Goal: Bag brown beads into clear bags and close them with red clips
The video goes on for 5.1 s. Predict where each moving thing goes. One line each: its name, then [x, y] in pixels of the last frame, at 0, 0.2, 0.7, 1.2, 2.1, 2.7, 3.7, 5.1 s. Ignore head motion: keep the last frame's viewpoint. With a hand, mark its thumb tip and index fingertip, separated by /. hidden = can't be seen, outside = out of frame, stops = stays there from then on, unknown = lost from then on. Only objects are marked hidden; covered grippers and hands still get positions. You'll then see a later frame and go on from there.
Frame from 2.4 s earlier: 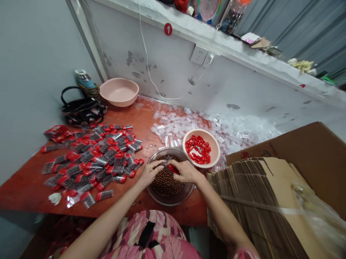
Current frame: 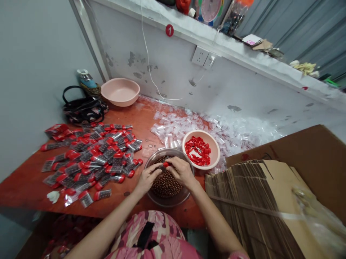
clear bag of brown beads: [162, 169] [161, 170] [163, 170] [164, 180] [118, 150] hidden hidden hidden
red plastic clip: [166, 165] [165, 167] [166, 163] [165, 173] [125, 146] hidden hidden hidden
left hand: [161, 170]/[163, 164] [160, 170]/[163, 165] [163, 167]/[164, 163] [161, 177]/[164, 173] [124, 150]/[121, 145] [165, 170]/[167, 166] [164, 168]/[166, 166] [168, 164]/[170, 160]
right hand: [169, 167]/[165, 162] [168, 170]/[165, 165] [171, 166]/[170, 157] [167, 173]/[164, 172] [168, 167]/[167, 164] [169, 170]/[170, 166] [191, 157]/[190, 157] [179, 161]/[176, 155]

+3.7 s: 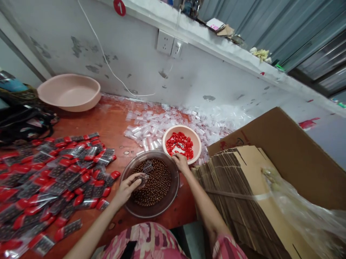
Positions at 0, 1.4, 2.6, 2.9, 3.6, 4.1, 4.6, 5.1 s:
clear bag of brown beads: [142, 179] [145, 174] [137, 183] [136, 181] [140, 183] [68, 174] hidden hidden
red plastic clip: hidden [153, 167] [142, 177] [142, 175] [141, 176] [78, 163] hidden hidden
clear bag of brown beads: hidden hidden hidden hidden [140, 168] [146, 168] [145, 171] [142, 176]
left hand: [141, 180]/[144, 175] [143, 175]/[146, 169] [135, 180]/[137, 174] [133, 179]/[136, 172] [136, 180]/[141, 173] [75, 171]/[73, 164] [127, 177]/[129, 168] [143, 178]/[145, 169]
right hand: [173, 157]/[171, 157] [156, 169]/[151, 163] [150, 179]/[149, 174] [154, 175]/[151, 172] [143, 176]/[140, 175] [153, 169]/[153, 167] [149, 172]/[149, 173] unknown

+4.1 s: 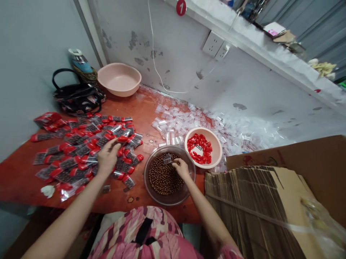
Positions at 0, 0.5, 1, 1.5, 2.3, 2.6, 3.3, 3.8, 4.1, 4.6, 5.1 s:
clear bag of brown beads: [168, 160] [168, 162] [169, 165] [165, 166] [167, 162] [167, 161] [174, 160] [175, 170] [173, 173] [167, 172] [166, 174]
red plastic clip: hidden hidden hidden hidden hidden [200, 155] [188, 155] [176, 164] [179, 172] [171, 166] [171, 172]
left hand: [120, 145]/[119, 139] [155, 163]/[158, 155] [170, 168]/[172, 160] [167, 169]/[168, 163] [167, 165]/[168, 161] [168, 164]/[169, 160] [174, 163]/[177, 158] [175, 172]/[179, 167] [173, 176]/[178, 173] [168, 172]/[171, 166] [166, 173]/[170, 169]

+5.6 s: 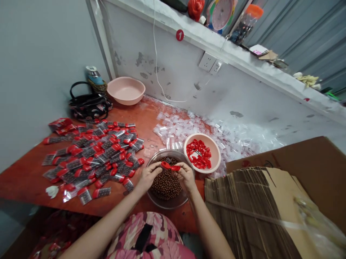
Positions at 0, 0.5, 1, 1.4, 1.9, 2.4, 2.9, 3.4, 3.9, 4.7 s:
clear bag of brown beads: [164, 170] [164, 184] [123, 150] hidden hidden hidden hidden hidden hidden hidden
red plastic clip: [169, 166] [166, 179] [130, 144] hidden hidden hidden hidden hidden hidden hidden
clear bag of brown beads: [167, 161] [167, 161] [167, 161] [167, 163] [167, 171] [166, 173] [163, 168] [171, 164] [158, 166] [149, 171]
red plastic clip: hidden hidden hidden hidden hidden hidden [200, 155] [189, 158] [168, 165] hidden
red plastic clip: hidden hidden hidden hidden hidden hidden hidden [194, 161] [180, 171] [177, 188]
left hand: [162, 169]/[165, 164] [163, 180]/[169, 176] [128, 150]/[126, 145] [151, 158]/[153, 152] [166, 170]/[169, 167] [166, 172]/[167, 170] [164, 166]/[166, 163] [170, 160]/[174, 159] [157, 164]/[159, 162] [148, 169]/[150, 166]
right hand: [177, 169]/[175, 166] [168, 179]/[163, 177] [172, 161]/[171, 158] [167, 163]/[167, 162] [171, 170]/[169, 168] [192, 159]/[190, 160] [201, 157]/[200, 157] [193, 153]/[195, 154] [182, 166]/[182, 165] [165, 169]/[162, 168]

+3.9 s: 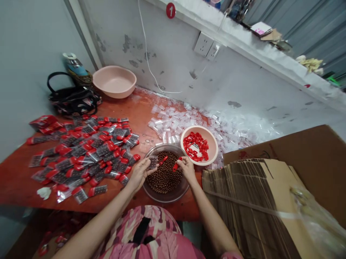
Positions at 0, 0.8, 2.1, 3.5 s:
clear bag of brown beads: [153, 163] [142, 168] [157, 169] [144, 179]
red plastic clip: [163, 160] hidden [162, 165] [150, 171]
red plastic clip: [176, 165] [175, 181] stops
left hand: [151, 161]/[154, 159] [141, 167]/[144, 163] [158, 168]/[161, 163] [149, 172]/[155, 168]
right hand: [178, 160]/[179, 160] [161, 164]/[159, 163] [164, 168]/[161, 162] [153, 171]/[146, 165]

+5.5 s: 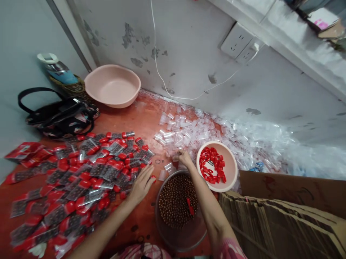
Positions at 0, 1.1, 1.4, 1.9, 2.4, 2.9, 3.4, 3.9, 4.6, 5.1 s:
bunch of empty clear bags: [169, 169] [149, 175] [146, 174] [142, 176] [145, 169] [148, 164] [145, 167] [155, 195] [166, 234] outside
empty clear plastic bags: hidden hidden hidden hidden [168, 155] [169, 162] [170, 159] [177, 179] [194, 233] outside
left hand: [153, 178]/[155, 167] [156, 178]/[156, 166] [153, 176]/[150, 170] [149, 177]/[145, 167] [152, 170]/[148, 163] [153, 167]/[150, 158] [149, 171]/[145, 163] [163, 203]/[161, 184] [178, 248]/[170, 219] outside/[188, 223]
right hand: [175, 157]/[174, 155] [161, 171]/[159, 160] [163, 168]/[162, 167] [165, 167]/[161, 163] [159, 160]/[160, 159] [167, 161]/[169, 159] [169, 165]/[167, 157] [167, 201]/[155, 196] [196, 241]/[190, 222] outside/[191, 250]

